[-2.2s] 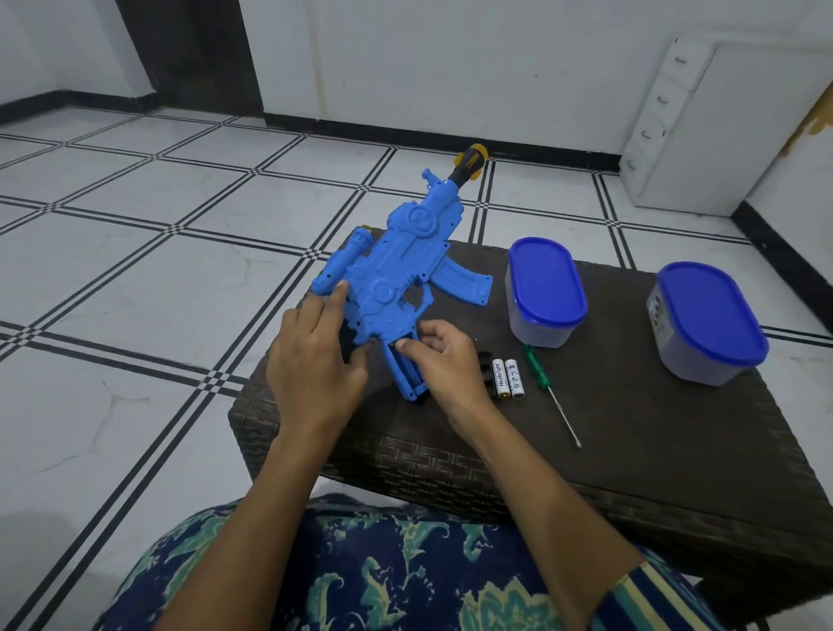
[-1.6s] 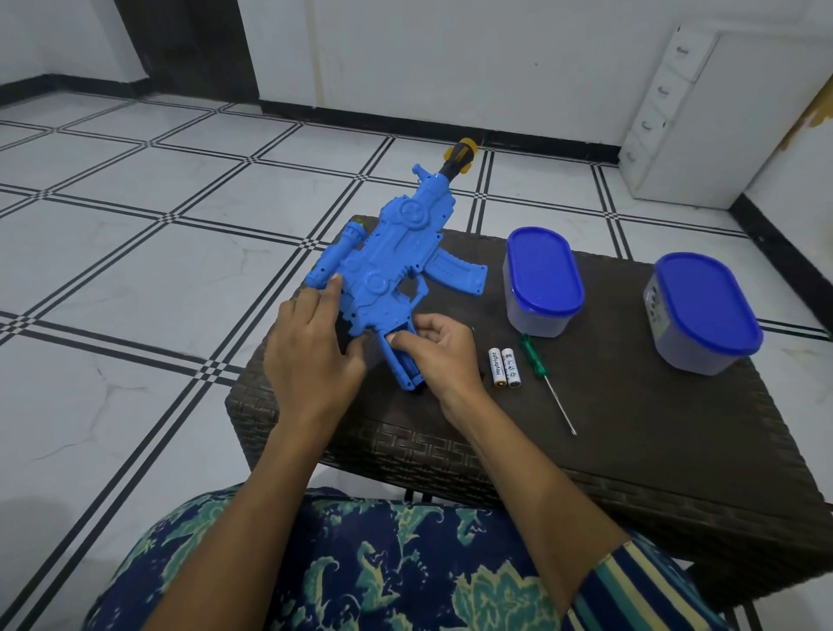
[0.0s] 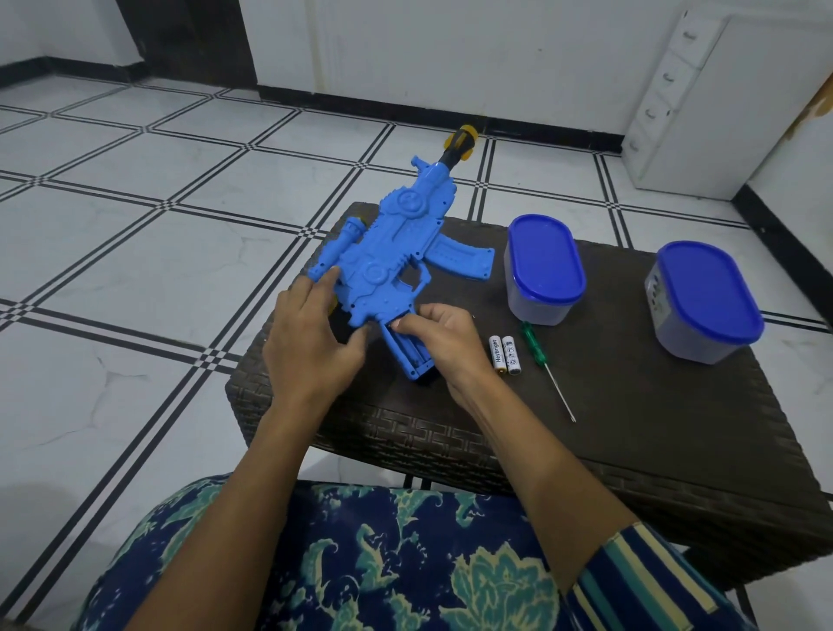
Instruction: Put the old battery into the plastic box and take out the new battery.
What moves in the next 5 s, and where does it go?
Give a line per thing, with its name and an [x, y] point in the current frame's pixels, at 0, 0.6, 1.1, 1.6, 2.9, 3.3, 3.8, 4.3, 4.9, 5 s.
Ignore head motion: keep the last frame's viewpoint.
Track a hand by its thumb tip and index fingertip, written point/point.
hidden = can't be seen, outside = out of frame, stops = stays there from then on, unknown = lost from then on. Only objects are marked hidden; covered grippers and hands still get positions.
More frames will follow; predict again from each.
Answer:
blue toy gun: [392, 245] [392, 246] [394, 246] [408, 280] stops
green-handled screwdriver: [543, 362] [543, 362] [543, 362] [546, 370] [476, 332] [470, 348] [465, 352] [476, 335] [486, 331] [484, 334]
left hand: [370, 324]/[335, 269] [371, 315]/[337, 267] [372, 318]/[337, 269] [385, 332]/[358, 289] [386, 330]/[358, 298] stops
right hand: [394, 326]/[394, 328] [395, 323]/[396, 326] [394, 328]/[394, 326] [538, 345]/[558, 345] [453, 331]/[463, 329] [437, 349]/[450, 348] [436, 349]/[433, 343] [454, 340]/[443, 337] [455, 328]/[449, 328] [451, 328]/[445, 328]

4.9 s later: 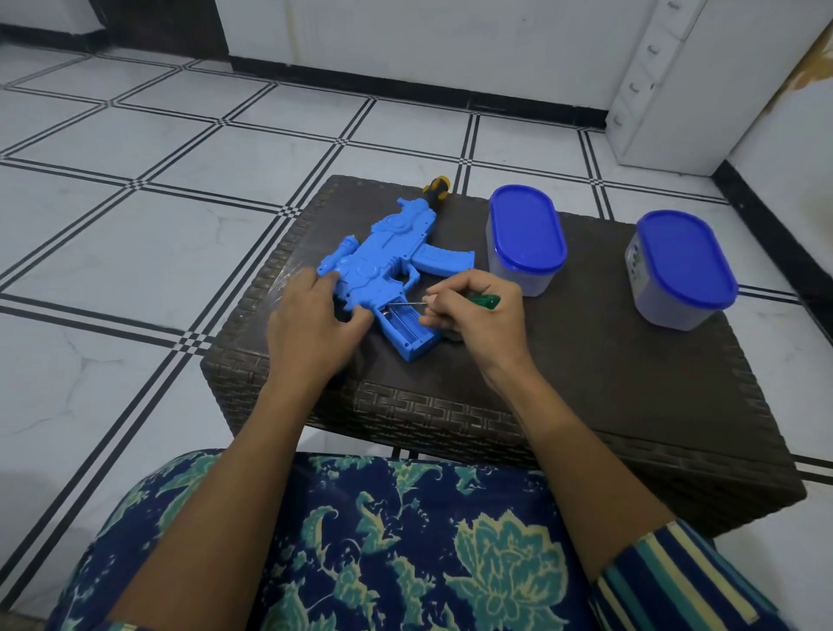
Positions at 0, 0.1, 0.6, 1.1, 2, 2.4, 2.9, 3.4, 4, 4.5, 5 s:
blue toy gun: [383, 254] [383, 254] [380, 255] [381, 255] [383, 258] [381, 254] [386, 250] [387, 229] [408, 186] [443, 213] [437, 211]
green-handled screwdriver: [466, 301] [463, 303] [457, 300] [463, 301] [530, 301] [517, 318] [524, 327] stops
left hand: [366, 303]/[337, 274] [365, 301]/[337, 273] [363, 304]/[336, 279] [365, 303]/[336, 275] [364, 303]/[334, 271] [359, 302]/[332, 268] [361, 309]/[335, 266] [356, 303]/[332, 258] [345, 268]/[331, 216] [344, 277]/[349, 231] [379, 268]/[327, 179]
right hand: [435, 299]/[429, 299] [431, 299]/[425, 299] [428, 304]/[422, 308] [432, 307]/[427, 309] [507, 309]/[503, 291] [520, 332]/[508, 315] [377, 339]/[377, 298] [374, 338]/[383, 303] [375, 315]/[414, 266] [367, 324]/[421, 283] [371, 319]/[418, 281]

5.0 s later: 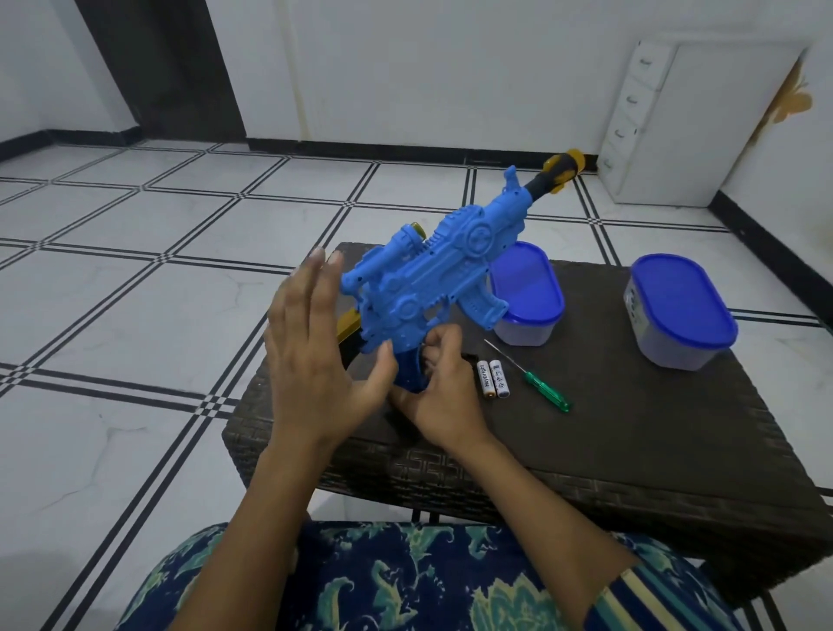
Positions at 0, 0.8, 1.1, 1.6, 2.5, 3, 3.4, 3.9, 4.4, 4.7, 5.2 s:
blue toy gun: [436, 276] [429, 267] [378, 253] [387, 266] [383, 280] [384, 287] [372, 295] [367, 316] stops
red battery: hidden hidden [393, 346] [394, 357] [396, 376] [398, 377] [442, 364] [499, 347] [521, 388] stops
clear plastic box with label: [672, 329] [672, 329] [672, 329] [672, 329] [672, 329] [672, 329] [672, 329] [672, 329] [672, 329] [683, 332] [698, 327]
left hand: [385, 336]/[334, 262] [388, 315]/[339, 244] [358, 303]/[313, 265] [366, 313]/[330, 279] [358, 320]/[323, 289] [361, 322]/[316, 295] [356, 327]/[321, 310] [361, 352]/[328, 343] [490, 370]/[483, 356] [634, 335]/[646, 309] [698, 347]/[660, 329]
right hand: [381, 380]/[423, 341] [372, 381]/[417, 342] [396, 345]/[408, 330] [393, 354]/[394, 352] [394, 376]/[409, 338] [401, 376]/[390, 359] [385, 375]/[398, 373] [499, 359]/[512, 352] [553, 357]/[558, 360] [650, 353]/[715, 320] [668, 344]/[698, 342]

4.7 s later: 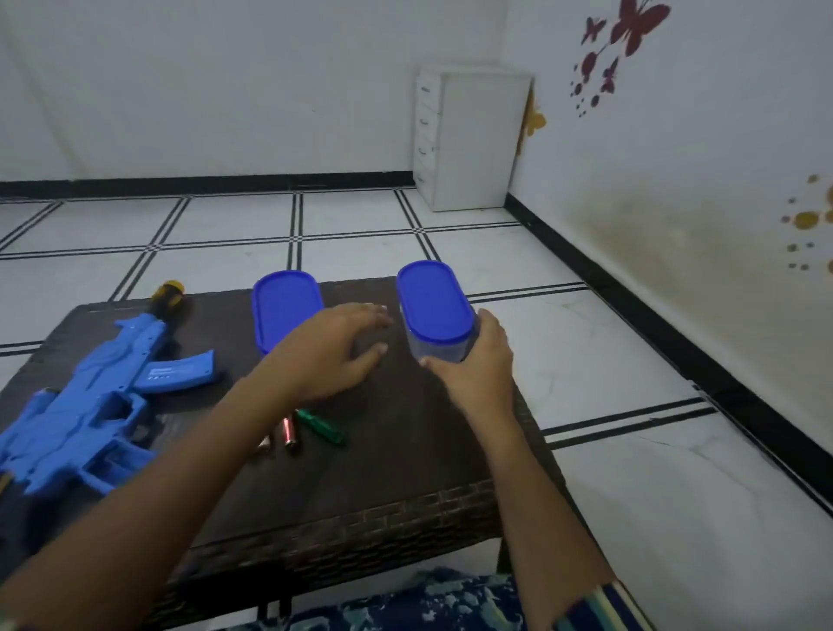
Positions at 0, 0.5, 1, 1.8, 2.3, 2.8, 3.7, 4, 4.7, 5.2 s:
red battery: [289, 433] [289, 433] [289, 433] [289, 433] [285, 416] [288, 413] [280, 433] [343, 367] [399, 362] [399, 362]
white battery: [243, 434] [243, 434] [243, 434] [243, 434] [243, 434] [254, 426] [246, 444] [237, 353] hidden hidden
white battery: [264, 442] [264, 442] [264, 442] [264, 442] [264, 442] [264, 442] [265, 452] [309, 370] hidden hidden
blue oval lid: [435, 301] [437, 300] [423, 304] [268, 308] stops
clear plastic box with label: [436, 332] [442, 326] [426, 333] [401, 335] [392, 335] [392, 335] [392, 335] [392, 335] [399, 333] [399, 336]
left hand: [382, 349]/[393, 320] [445, 345]/[414, 334] [429, 350]/[429, 340] [219, 319]/[220, 311] [249, 374]/[213, 401] [270, 426]/[237, 427] [275, 462]/[258, 452] [256, 356]/[258, 370] [389, 320]/[378, 306] [259, 345]/[260, 332]
right hand: [412, 359]/[461, 314] [423, 348]/[446, 339] [429, 366]/[451, 352] [382, 395]/[426, 328] [277, 417]/[295, 421] [286, 424]/[295, 425] [270, 452]/[258, 433] [323, 382]/[332, 378] [415, 329]/[424, 321] [416, 325]/[439, 308]

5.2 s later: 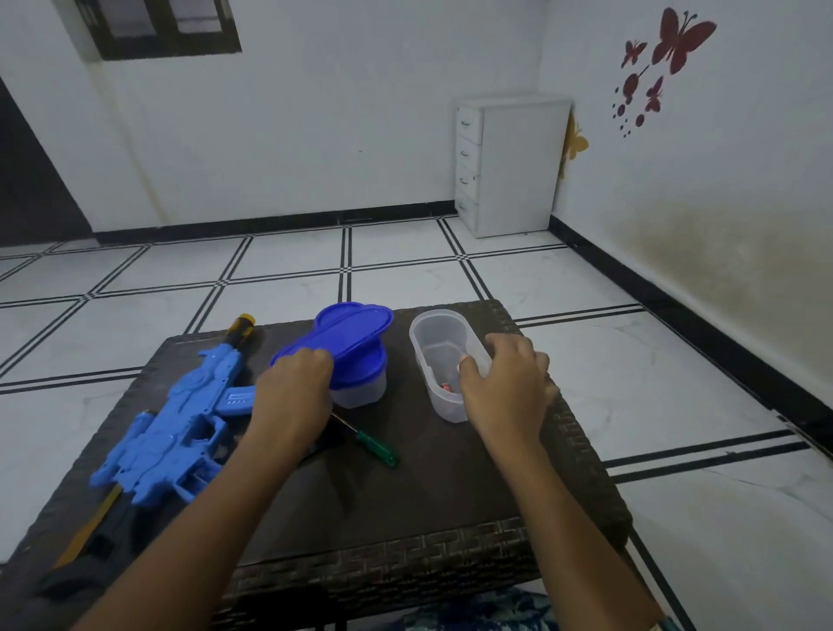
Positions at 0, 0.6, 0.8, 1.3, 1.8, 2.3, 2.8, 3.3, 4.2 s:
blue oval lid: [335, 340] [453, 348] [451, 349] [455, 349] [456, 356] [445, 355] stops
blue oval lid: [358, 363] [358, 363] [358, 363] [358, 363] [358, 363] [347, 345] [352, 347] [348, 344] [387, 290]
clear plastic box with label: [450, 363] [457, 381] [455, 383] [458, 382] [459, 386] [450, 393] stops
left hand: [322, 372]/[322, 360] [443, 359]/[435, 402] [437, 357]/[432, 403] [430, 344]/[415, 363] [419, 314]/[411, 320] [340, 309]/[321, 311] [340, 320]/[330, 321] [328, 317]/[321, 318] [330, 277]/[336, 289]
right hand: [467, 352]/[488, 336] [492, 346]/[488, 356] [487, 349]/[483, 361] [482, 353]/[494, 359] [455, 314]/[473, 318] [358, 304]/[376, 302] [362, 307]/[364, 315] [357, 295]/[358, 297] [447, 215]/[420, 257]

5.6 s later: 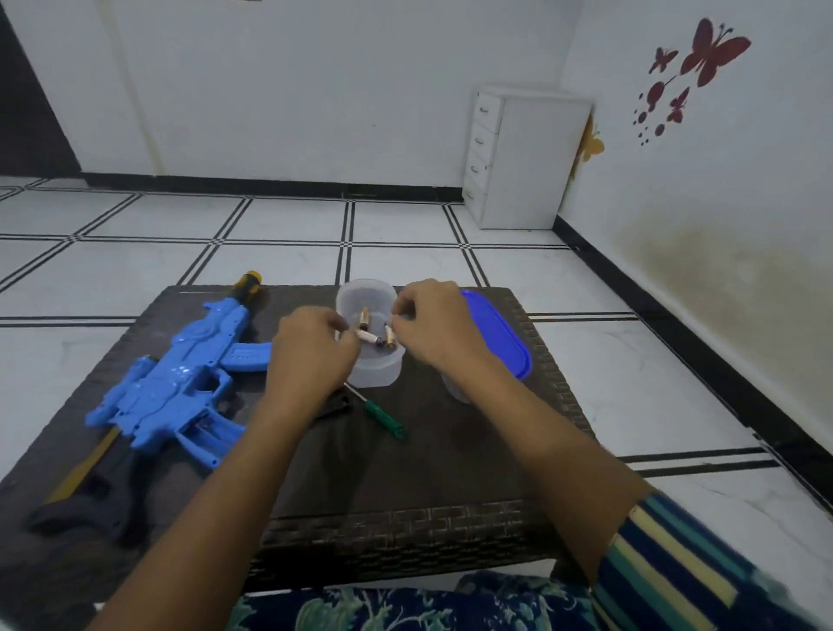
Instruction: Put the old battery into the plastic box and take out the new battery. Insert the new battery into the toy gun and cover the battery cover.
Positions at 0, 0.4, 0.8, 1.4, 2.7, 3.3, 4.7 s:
blue toy gun: [178, 373] [178, 373] [178, 373] [188, 369] [195, 363] [190, 363] [205, 357]
copper and white battery: [368, 337] [358, 333] [339, 299] [217, 406] [216, 430] [221, 437] [221, 437]
copper and white battery: [364, 319] [364, 319] [364, 319] [364, 319] [364, 319] [364, 319] [293, 277]
left hand: [347, 330]/[347, 323] [317, 358]/[334, 341] [219, 359]/[242, 346] [148, 426]/[167, 406] [170, 423]/[191, 405] [166, 421]/[186, 407] [185, 399]/[201, 391]
right hand: [398, 314]/[398, 320] [363, 343]/[366, 332] [343, 288]/[335, 282] [213, 402]/[211, 385] [225, 435]/[226, 428] [225, 394]/[248, 385] [296, 277]/[281, 264]

